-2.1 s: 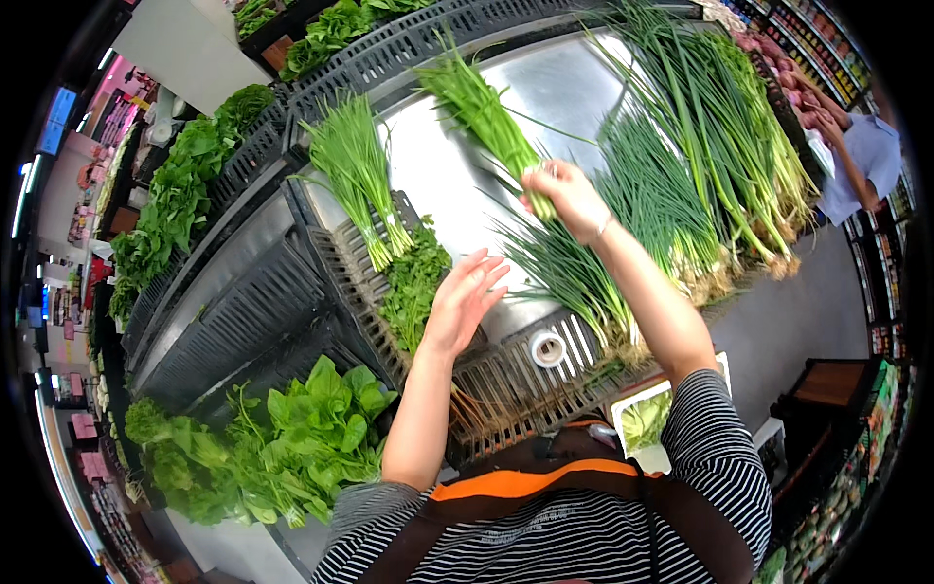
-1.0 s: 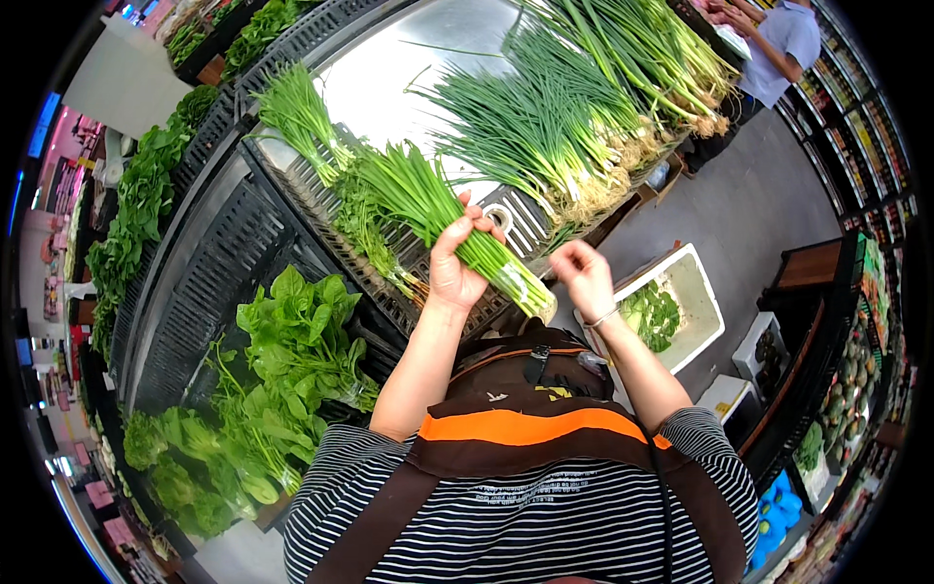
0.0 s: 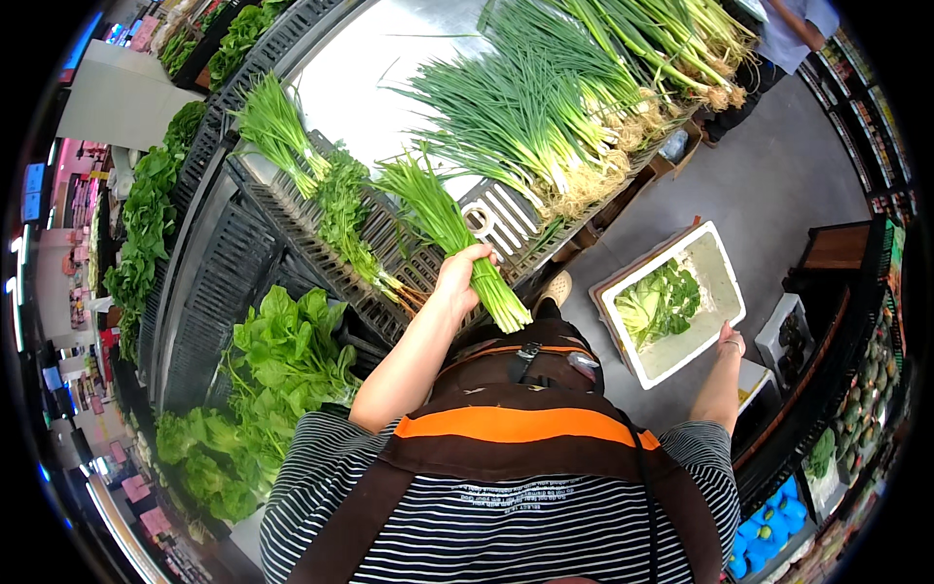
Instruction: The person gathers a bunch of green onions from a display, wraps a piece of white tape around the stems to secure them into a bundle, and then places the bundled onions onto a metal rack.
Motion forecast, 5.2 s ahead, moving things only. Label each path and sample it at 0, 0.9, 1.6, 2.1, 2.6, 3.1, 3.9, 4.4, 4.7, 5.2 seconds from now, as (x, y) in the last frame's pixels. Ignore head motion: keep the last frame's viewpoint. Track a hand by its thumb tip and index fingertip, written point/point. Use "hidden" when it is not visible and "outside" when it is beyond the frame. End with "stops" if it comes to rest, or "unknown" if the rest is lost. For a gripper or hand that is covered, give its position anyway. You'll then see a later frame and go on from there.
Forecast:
bunch of long green onions: (450, 234) (454, 245) (462, 245) (463, 248) (456, 248) (459, 241) (468, 229) (466, 245) stops
left hand: (489, 245)/(488, 247) (472, 263)/(486, 256) (474, 296)/(482, 277) (475, 294)/(478, 278) (468, 298)/(473, 281) (458, 282)/(472, 269) (511, 269)/(480, 272) (488, 283)/(492, 275) (476, 289)/(483, 278) (468, 284)/(484, 274)
right hand: (736, 329)/(731, 325) (526, 289)/(540, 263) (519, 275)/(536, 253) (529, 267)/(539, 256) (500, 299)/(515, 287) (499, 305)/(492, 277) (510, 312)/(501, 289) (530, 275)/(545, 261) (515, 291)/(526, 276) (498, 309)/(500, 299)

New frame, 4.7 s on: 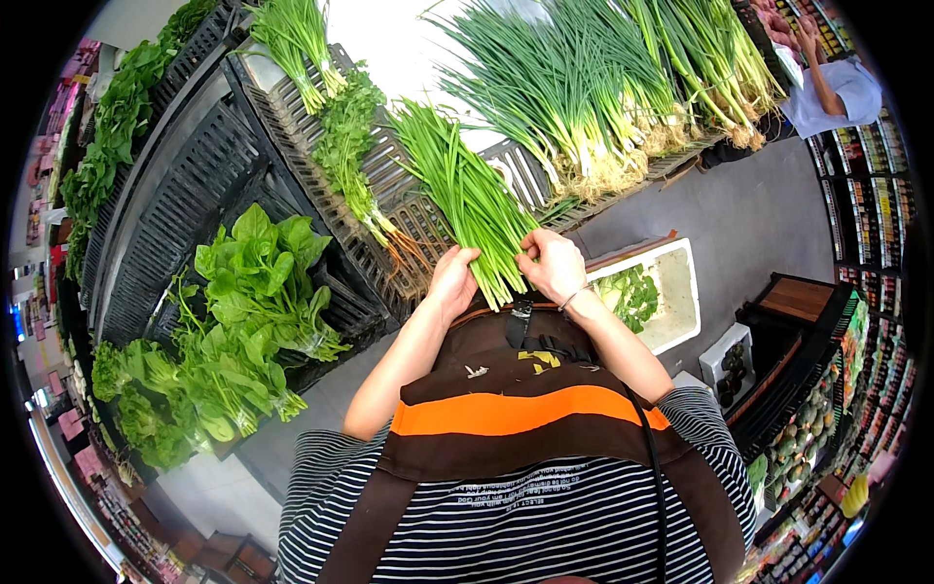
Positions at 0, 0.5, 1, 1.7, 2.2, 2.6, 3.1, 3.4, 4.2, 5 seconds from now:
left hand: (475, 249)/(481, 239) (469, 242)/(486, 235) (488, 249)/(490, 238) (483, 247)/(486, 238) (475, 251)/(457, 238) (487, 252)/(489, 250) (479, 252)/(482, 250) (475, 254)/(479, 253) (442, 252)/(457, 246) (468, 251)/(484, 254)
right hand: (519, 259)/(531, 247) (500, 274)/(503, 265) (521, 245)/(534, 235) (517, 230)/(517, 232) (500, 239)/(505, 238) (493, 238)/(497, 239) (495, 243)/(506, 246) (560, 265)/(564, 267) (532, 240)/(544, 218) (496, 241)/(491, 242)

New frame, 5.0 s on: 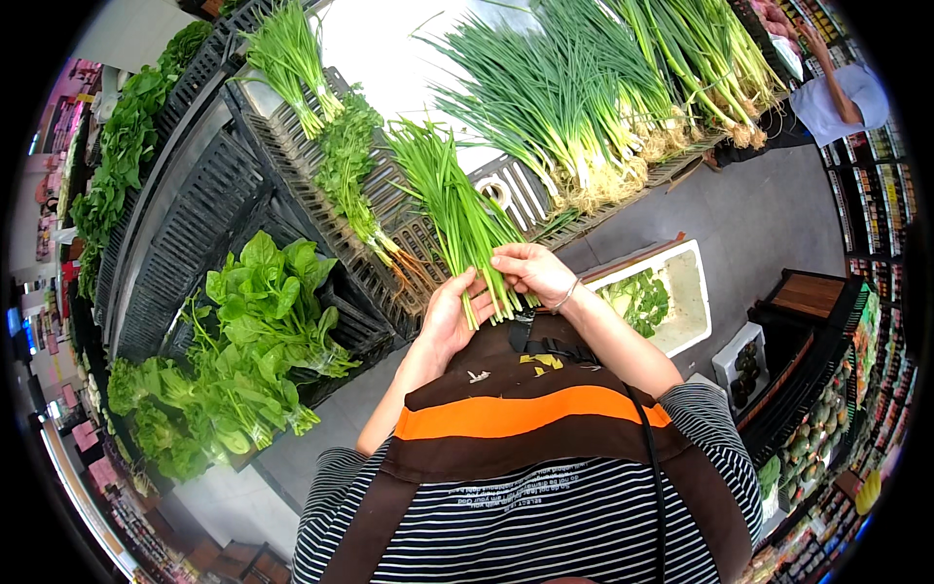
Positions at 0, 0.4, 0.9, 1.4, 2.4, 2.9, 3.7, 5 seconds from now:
left hand: (468, 269)/(484, 271) (474, 279)/(485, 275) (475, 288)/(469, 280) (467, 288)/(468, 276) (459, 278)/(466, 279) (463, 274)/(462, 272) (465, 253)/(483, 255) (464, 266)/(473, 270)
right hand: (494, 258)/(491, 260) (485, 266)/(483, 266) (481, 257)/(484, 255) (488, 241)/(484, 237) (660, 301)/(658, 299) (531, 245)/(535, 237) (474, 262)/(480, 264) (525, 269)/(546, 265)

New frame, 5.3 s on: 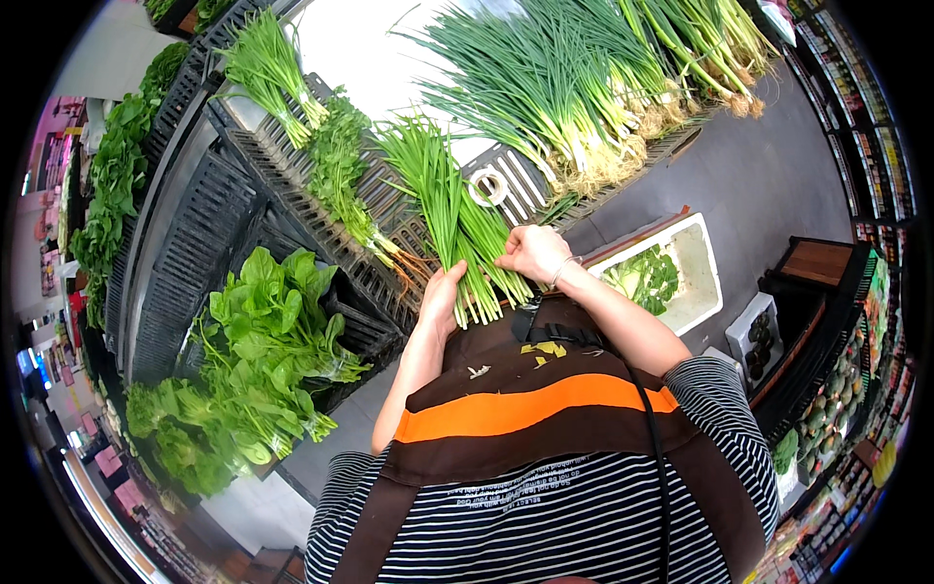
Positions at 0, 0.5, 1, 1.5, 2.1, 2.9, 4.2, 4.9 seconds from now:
left hand: (463, 263)/(471, 261) (448, 263)/(470, 264) (491, 265)/(464, 252) (492, 263)/(486, 267) (497, 291)/(493, 290) (463, 258)/(473, 260) (466, 249)/(498, 235) (459, 258)/(491, 244)
right hand: (496, 265)/(516, 252) (524, 233)/(518, 237) (509, 250)/(504, 242) (498, 262)/(499, 246) (512, 252)/(519, 236) (607, 243)/(612, 233) (494, 291)/(495, 242) (507, 258)/(514, 232)

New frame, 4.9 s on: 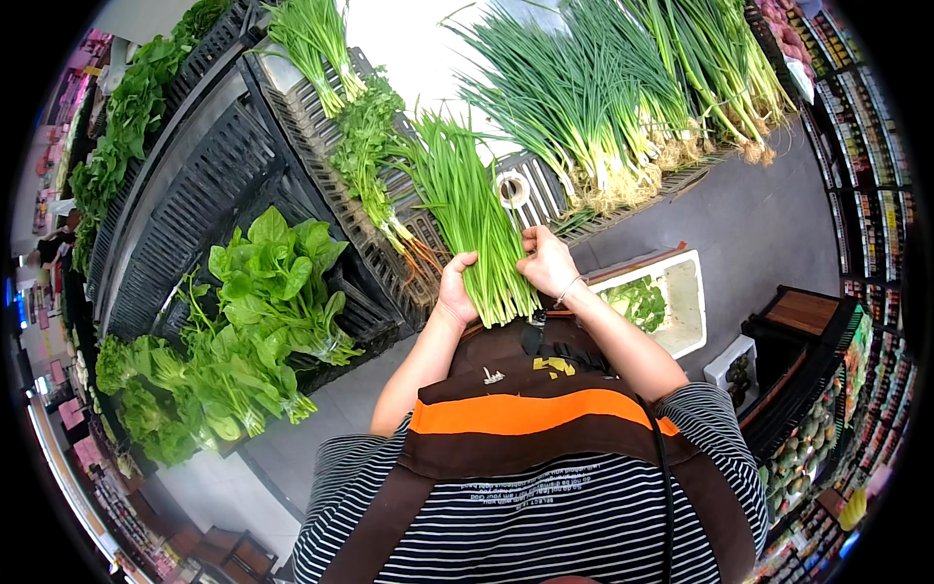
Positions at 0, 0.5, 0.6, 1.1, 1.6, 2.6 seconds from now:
right hand: (519, 261)/(528, 237) (494, 231)/(503, 232) (488, 232)/(499, 235) (497, 226)/(504, 230) (505, 218)/(505, 225) (654, 307)/(671, 295)

